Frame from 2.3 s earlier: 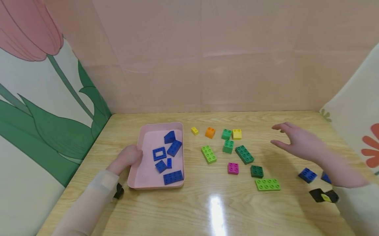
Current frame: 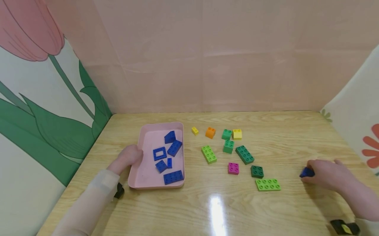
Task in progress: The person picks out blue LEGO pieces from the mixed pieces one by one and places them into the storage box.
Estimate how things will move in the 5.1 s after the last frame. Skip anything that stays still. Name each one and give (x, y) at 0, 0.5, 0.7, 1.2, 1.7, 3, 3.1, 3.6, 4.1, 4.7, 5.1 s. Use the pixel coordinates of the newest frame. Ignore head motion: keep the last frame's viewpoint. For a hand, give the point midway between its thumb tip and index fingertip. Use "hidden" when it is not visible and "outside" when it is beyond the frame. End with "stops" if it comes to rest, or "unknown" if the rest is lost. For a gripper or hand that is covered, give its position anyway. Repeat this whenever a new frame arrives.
blue square LEGO brick: (307, 172) (307, 172) (307, 170) (299, 154) (268, 144) (203, 146) (197, 148) (180, 157) (176, 161) stops
right hand: (316, 176) (315, 175) (316, 174) (307, 157) (275, 147) (210, 149) (204, 151) (187, 160) (182, 161) stops

